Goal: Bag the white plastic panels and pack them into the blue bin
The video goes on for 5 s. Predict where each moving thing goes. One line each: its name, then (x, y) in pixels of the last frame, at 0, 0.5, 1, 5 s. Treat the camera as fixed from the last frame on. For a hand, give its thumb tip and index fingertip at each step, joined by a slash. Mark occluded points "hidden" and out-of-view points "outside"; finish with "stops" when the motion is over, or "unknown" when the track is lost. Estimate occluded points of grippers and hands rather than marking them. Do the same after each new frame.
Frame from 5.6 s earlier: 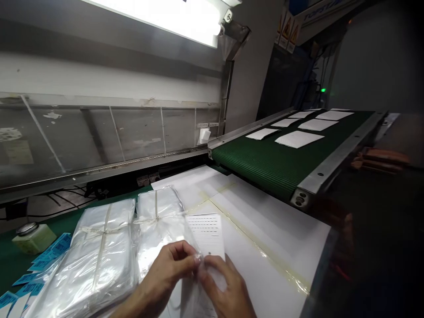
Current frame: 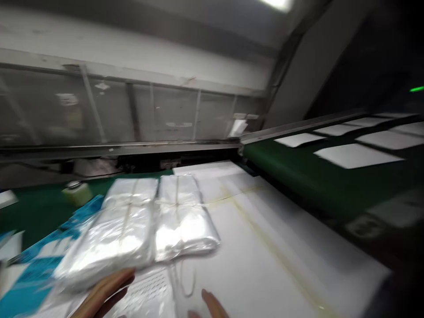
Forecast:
white plastic panel: (299, 140) (299, 140) (312, 133) hidden
white plastic panel: (358, 155) (348, 155) (359, 158) (246, 276)

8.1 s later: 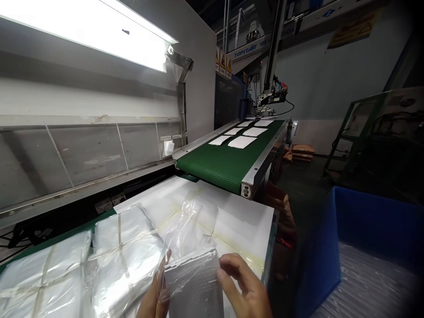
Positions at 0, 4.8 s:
white plastic panel: (242, 141) (232, 139)
left hand: (167, 285)/(170, 254) (199, 172)/(196, 176)
right hand: (220, 272)/(221, 265) (230, 150)/(232, 148)

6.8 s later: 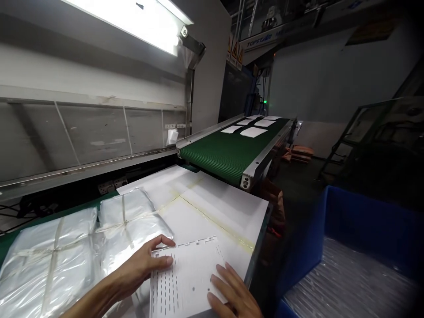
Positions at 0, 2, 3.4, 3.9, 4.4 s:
white plastic panel: (187, 278) (204, 252) hidden (205, 260) (202, 248)
clear plastic bag: hidden (156, 250) (203, 223) (204, 251) (203, 242)
left hand: (173, 256)/(174, 248) (160, 224)/(162, 229) (199, 211)/(200, 217) (193, 212)/(194, 213) (188, 226)/(204, 231)
right hand: (218, 308)/(206, 300) (203, 253)/(205, 252) unknown

